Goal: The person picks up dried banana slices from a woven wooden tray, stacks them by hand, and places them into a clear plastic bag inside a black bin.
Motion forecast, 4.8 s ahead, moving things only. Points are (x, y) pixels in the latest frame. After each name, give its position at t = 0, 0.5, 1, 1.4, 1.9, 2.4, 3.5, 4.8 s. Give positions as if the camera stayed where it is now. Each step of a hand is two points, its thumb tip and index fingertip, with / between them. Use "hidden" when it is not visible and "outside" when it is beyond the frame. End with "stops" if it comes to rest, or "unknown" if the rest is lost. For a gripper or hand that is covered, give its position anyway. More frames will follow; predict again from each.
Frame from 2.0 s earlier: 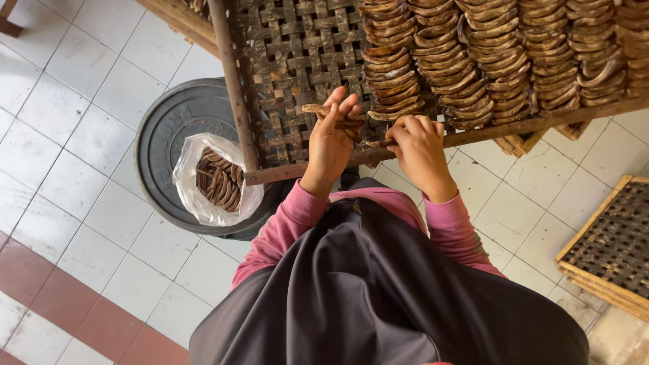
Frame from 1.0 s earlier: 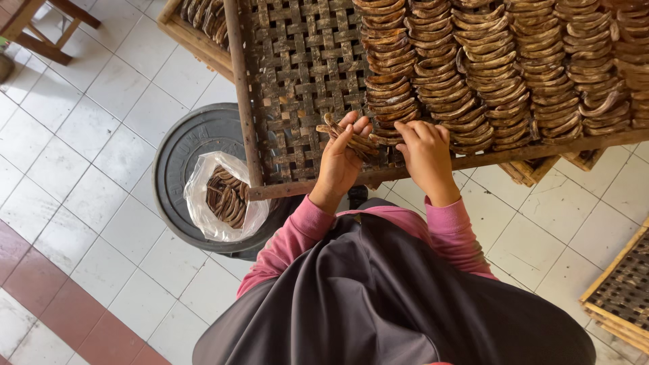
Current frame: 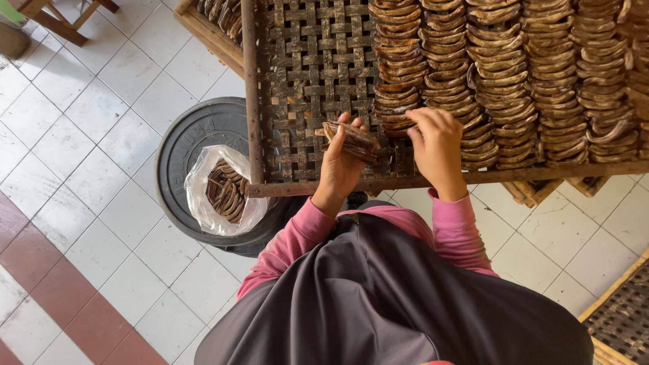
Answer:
bunch of dried banana slices: (353, 141) (351, 145) (353, 146) (353, 146) (361, 146) (350, 147) (323, 153) (223, 226)
left hand: (338, 130)/(346, 114) (351, 133)/(349, 115) (346, 134)/(349, 115) (347, 135)/(350, 118) (354, 137)/(356, 119) (349, 136)/(349, 120) (323, 143)/(320, 127) (217, 218)/(214, 209)
right hand: (406, 128)/(406, 113) (400, 136)/(400, 128) (398, 120)/(398, 103) (396, 130)/(394, 121) (388, 130)/(386, 114) (365, 144)/(362, 132) (368, 107)/(375, 94) (289, 220)/(287, 213)

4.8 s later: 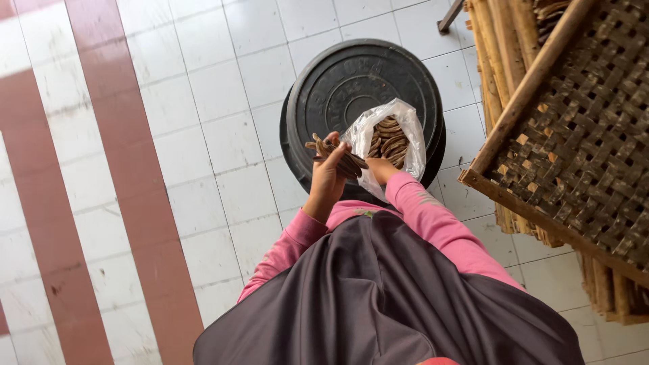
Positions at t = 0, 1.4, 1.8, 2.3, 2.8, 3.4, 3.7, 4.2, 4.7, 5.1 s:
bunch of dried banana slices: (338, 156) (358, 153) (353, 148) (358, 152) (332, 148) (326, 148) (327, 148) (326, 149) (328, 150) (342, 145)
clear plastic bag of banana slices: (386, 145) (386, 145) (386, 145) (386, 145) (369, 141) (368, 139) (368, 138) (370, 140) stops
left hand: (341, 145)/(337, 133) (363, 145)/(362, 142) (363, 146)/(363, 144) (360, 154)/(358, 141) (345, 159)/(327, 148) (352, 158)/(321, 144) (338, 163)/(322, 145) (338, 163)/(322, 145) (340, 162)/(323, 145) (342, 145)/(342, 131)
right hand: (361, 176)/(361, 168) (367, 139)/(359, 139) (365, 148)/(360, 137) (376, 143)/(366, 137) (352, 159)/(349, 146) (359, 166)/(358, 156) (355, 170)/(354, 169) (358, 157)/(348, 154) (353, 153)/(353, 150) (367, 129)/(357, 134)

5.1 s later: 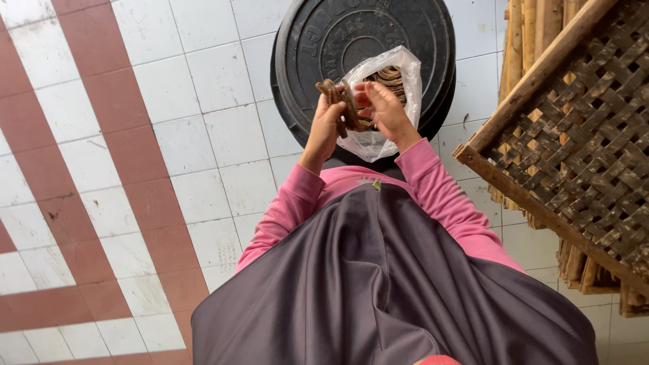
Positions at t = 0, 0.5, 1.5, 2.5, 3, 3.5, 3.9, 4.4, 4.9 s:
bunch of dried banana slices: (341, 103) (351, 94) (342, 79) (336, 73) (341, 75) hidden hidden hidden hidden
clear plastic bag of banana slices: (380, 101) (380, 101) (380, 101) (380, 101) (380, 101) (365, 105) (369, 103) (371, 105) (380, 100)
left hand: (340, 104)/(341, 87) (351, 96)/(347, 85) (341, 97)/(335, 66) (338, 82)/(325, 59) (347, 88)/(329, 64) (342, 94)/(322, 57) (331, 88)/(333, 66) (343, 91)/(339, 68) (352, 85)/(341, 62)
right hand: (371, 87)/(358, 91) (367, 105)/(364, 91) (359, 112)/(359, 101) (353, 101)/(352, 97) (350, 87)/(348, 87) (357, 107)/(358, 99) (347, 99)/(340, 93) (347, 101)/(344, 98) (361, 109)/(360, 95)

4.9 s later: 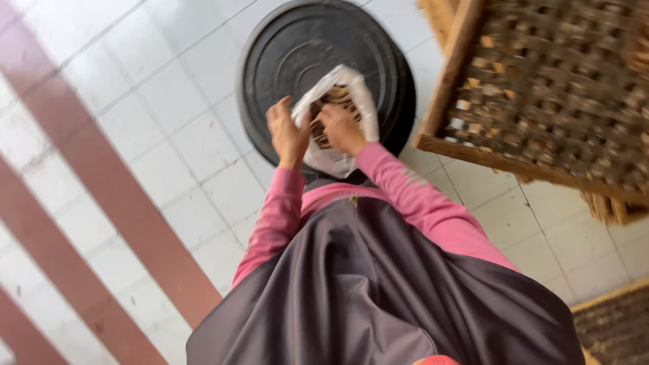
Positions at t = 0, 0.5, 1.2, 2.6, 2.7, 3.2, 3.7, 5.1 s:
bunch of dried banana slices: hidden hidden hidden outside (646, 35) outside outside outside
left hand: (306, 112)/(288, 96) (471, 97)/(472, 72) (622, 75)/outside outside outside outside outside outside
right hand: (326, 129)/(320, 117) (511, 143)/(512, 125) outside outside outside (647, 31)/outside outside outside

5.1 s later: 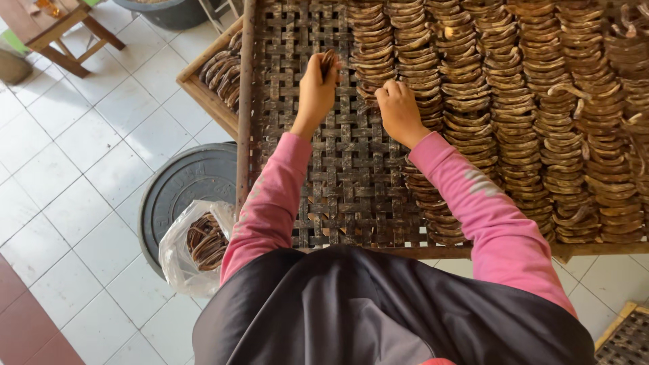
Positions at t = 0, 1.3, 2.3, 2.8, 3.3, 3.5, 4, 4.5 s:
bunch of dried banana slices: (328, 65) (364, 106) (366, 70) (367, 67) (370, 82) (369, 79) (290, 204) (175, 331)
bunch of dried banana slices: hidden (394, 75) (367, 114) (393, 124) (398, 144) (406, 143) (324, 213) (228, 308)
left hand: (335, 65)/(330, 60) (355, 109)/(360, 100) (363, 81)/(357, 61) (351, 70)/(358, 57) (350, 87)/(359, 75) (358, 82)/(364, 69) (279, 196)/(291, 180) (173, 322)/(169, 308)
right hand: (385, 102)/(378, 99) (405, 81)/(402, 72) (378, 111)/(367, 104) (402, 125)/(388, 116) (410, 147)/(399, 133) (403, 143)/(402, 136) (317, 217)/(312, 206) (220, 313)/(220, 307)

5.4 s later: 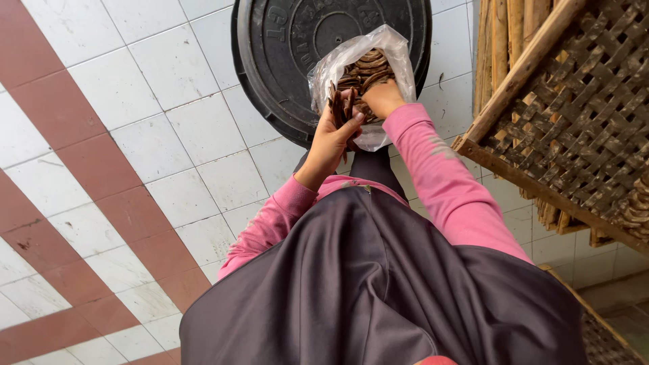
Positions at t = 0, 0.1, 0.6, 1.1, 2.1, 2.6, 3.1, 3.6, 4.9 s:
clear plastic bag of banana slices: (362, 86) (362, 86) (362, 86) (387, 71) (393, 68) (392, 70) (390, 72) stops
left hand: (358, 117)/(350, 93) (358, 114)/(351, 93) (374, 86)/(368, 78) (396, 88)/(393, 72) (384, 85)/(390, 63) (374, 82)/(384, 64) (379, 82)/(390, 67) (384, 104)/(384, 72) outside
right hand: (372, 104)/(370, 105) (376, 105)/(375, 107) (381, 112)/(376, 104) (400, 98)/(398, 99) (398, 85)/(395, 80) (398, 92)/(394, 90) (394, 94)/(391, 79) (392, 96)/(393, 73) outside

